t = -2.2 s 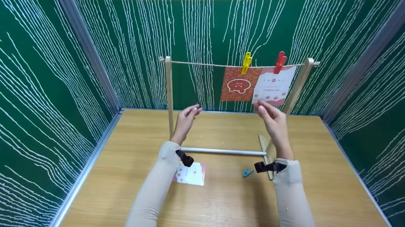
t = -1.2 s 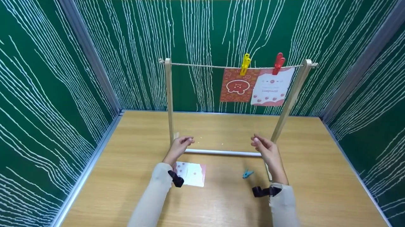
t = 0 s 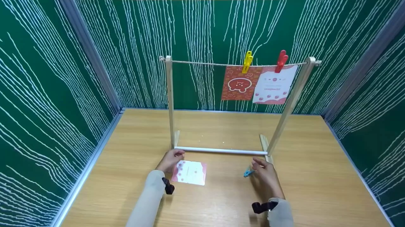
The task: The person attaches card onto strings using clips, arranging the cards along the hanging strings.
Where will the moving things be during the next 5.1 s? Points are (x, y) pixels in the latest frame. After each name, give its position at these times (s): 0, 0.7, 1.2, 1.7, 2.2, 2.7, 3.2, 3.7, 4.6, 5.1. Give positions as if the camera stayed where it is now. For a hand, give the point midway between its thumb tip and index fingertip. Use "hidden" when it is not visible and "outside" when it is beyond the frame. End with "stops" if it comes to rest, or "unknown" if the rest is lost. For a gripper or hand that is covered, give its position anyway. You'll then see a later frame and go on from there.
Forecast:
left hand: (192, 154) (193, 162) (194, 163) (194, 164) (194, 165) (194, 166) stops
right hand: (262, 159) (264, 164) (260, 165) stops

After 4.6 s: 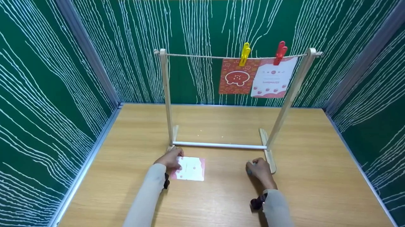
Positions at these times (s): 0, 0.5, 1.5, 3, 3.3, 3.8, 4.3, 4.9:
pink and white strawberry card: (189, 168) (190, 168) (190, 171) (191, 131) (192, 123) (195, 108) (199, 93) (198, 84)
blue clothespin: (249, 172) (250, 170) (247, 167) (233, 139) (229, 125) (224, 103) (222, 83) (219, 66)
left hand: (190, 162) (191, 163) (190, 160) (186, 133) (186, 127) (189, 114) (192, 100) (191, 91)
right hand: (259, 162) (259, 161) (257, 161) (244, 134) (240, 121) (237, 100) (236, 78) (234, 61)

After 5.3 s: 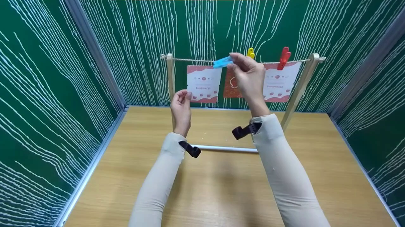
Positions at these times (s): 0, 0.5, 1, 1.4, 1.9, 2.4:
blue clothespin: (223, 62) (218, 57) (212, 59) (207, 60) (204, 64) (202, 67)
right hand: (238, 57) (231, 51) (226, 50) (221, 51) (215, 55) (212, 59)

